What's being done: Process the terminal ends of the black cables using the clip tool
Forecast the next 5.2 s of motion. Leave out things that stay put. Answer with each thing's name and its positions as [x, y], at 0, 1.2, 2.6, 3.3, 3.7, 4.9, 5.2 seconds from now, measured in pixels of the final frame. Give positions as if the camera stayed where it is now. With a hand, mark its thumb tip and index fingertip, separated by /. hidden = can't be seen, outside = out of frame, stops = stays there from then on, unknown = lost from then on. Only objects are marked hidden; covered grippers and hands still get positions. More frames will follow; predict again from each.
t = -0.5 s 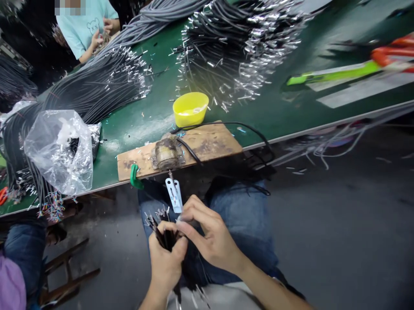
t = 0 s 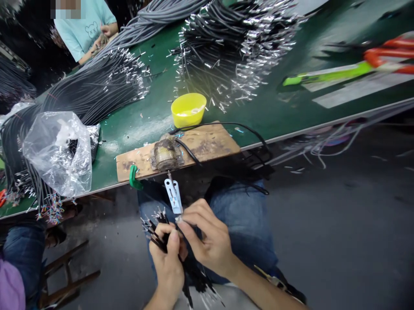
bundle of black cables: [179, 257] [181, 248] [162, 241] [181, 258] [183, 262] [171, 246] [172, 249]
left hand: [174, 229]/[178, 241] [184, 225]/[185, 235] [178, 225]/[179, 227] [187, 237]/[182, 245] [177, 233]/[178, 246] [190, 234]/[191, 239] [184, 230]/[185, 238]
right hand: [182, 219]/[177, 229] [186, 217]/[183, 221] [190, 184]/[175, 191] [174, 227]/[185, 237] [178, 225]/[177, 237] [179, 208]/[183, 203] [182, 217]/[182, 216]

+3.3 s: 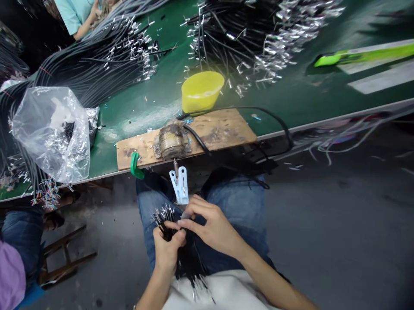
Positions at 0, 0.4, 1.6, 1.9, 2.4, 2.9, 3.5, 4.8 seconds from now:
bundle of black cables: [179, 246] [182, 251] [171, 235] [171, 238] [169, 235] [159, 227] [157, 222] [176, 242]
left hand: [187, 227]/[181, 234] [178, 223]/[177, 235] [191, 224]/[192, 229] [185, 220]/[185, 228] [184, 221]/[185, 227] [182, 220]/[182, 220] [179, 211]/[179, 212] [172, 209]/[175, 229]
right hand: [175, 217]/[185, 227] [180, 215]/[178, 227] [183, 198]/[187, 193] [186, 207]/[184, 206] [189, 211]/[189, 220] [183, 188]/[179, 197] [187, 161]/[171, 184] [181, 202]/[176, 204]

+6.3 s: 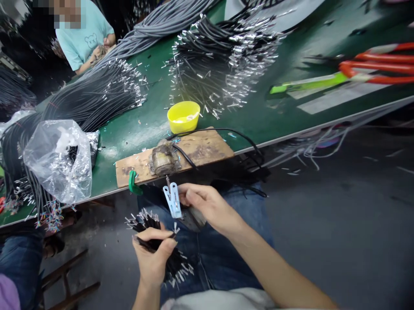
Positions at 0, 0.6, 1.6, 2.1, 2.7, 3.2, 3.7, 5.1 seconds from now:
bundle of black cables: [160, 245] [164, 253] [157, 237] [159, 246] [174, 260] [174, 258] [174, 256] [162, 242]
left hand: [173, 236]/[173, 236] [163, 230]/[170, 245] [173, 226]/[174, 226] [177, 232]/[177, 230] [175, 232]/[175, 240] [167, 226]/[175, 243] [182, 234]/[186, 243] [179, 233]/[178, 234]
right hand: [183, 193]/[174, 200] [171, 231]/[167, 231] [174, 185]/[161, 196] [190, 193]/[180, 200] [174, 220]/[175, 234] [181, 221]/[176, 227] [186, 220]/[182, 228] [180, 205]/[177, 213]

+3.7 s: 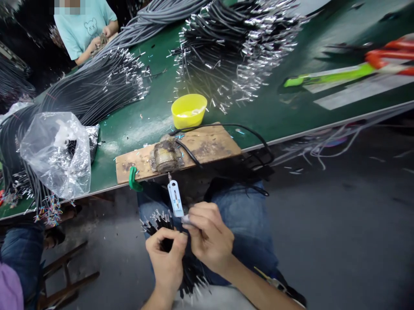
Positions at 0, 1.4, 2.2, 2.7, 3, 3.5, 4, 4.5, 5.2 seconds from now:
bundle of black cables: [173, 253] [161, 240] [160, 243] [175, 250] [180, 254] [182, 253] [175, 246] [159, 243] [160, 243]
left hand: [182, 232]/[186, 240] [180, 231]/[178, 232] [179, 228]/[179, 230] [190, 231]/[193, 240] [181, 225]/[183, 228] [176, 221]/[181, 235] [184, 227]/[186, 239] [183, 234]/[181, 234] [179, 229]/[180, 230]
right hand: [187, 219]/[183, 226] [182, 204]/[178, 211] [192, 184]/[179, 194] [173, 226]/[176, 237] [185, 211]/[190, 226] [184, 209]/[177, 216] [184, 216]/[185, 226] [183, 190]/[170, 201] [193, 189]/[181, 193]

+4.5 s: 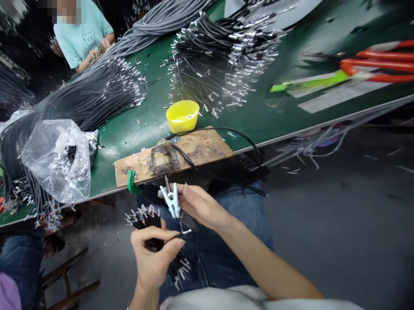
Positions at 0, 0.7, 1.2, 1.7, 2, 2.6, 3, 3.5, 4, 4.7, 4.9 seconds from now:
bundle of black cables: [158, 245] [159, 244] [169, 245] [172, 246] [173, 248] [165, 242] [162, 244] [169, 248] [169, 253] [154, 238] [146, 229]
left hand: [181, 236]/[180, 235] [178, 230]/[178, 232] [181, 232]/[185, 232] [175, 224]/[180, 237] [180, 229]/[180, 240] [181, 229]/[182, 229] [174, 227]/[176, 234] [171, 225]/[176, 235] [167, 219]/[173, 234] [176, 236]/[172, 236] [173, 227]/[171, 227]
right hand: [179, 192]/[168, 203] [190, 191]/[178, 195] [173, 222]/[176, 236] [183, 215]/[176, 225] [180, 219]/[181, 225] [178, 216]/[175, 223] [177, 217]/[174, 216] [175, 223]/[176, 224] [181, 208]/[180, 216] [174, 188]/[173, 202] [169, 182]/[164, 198]

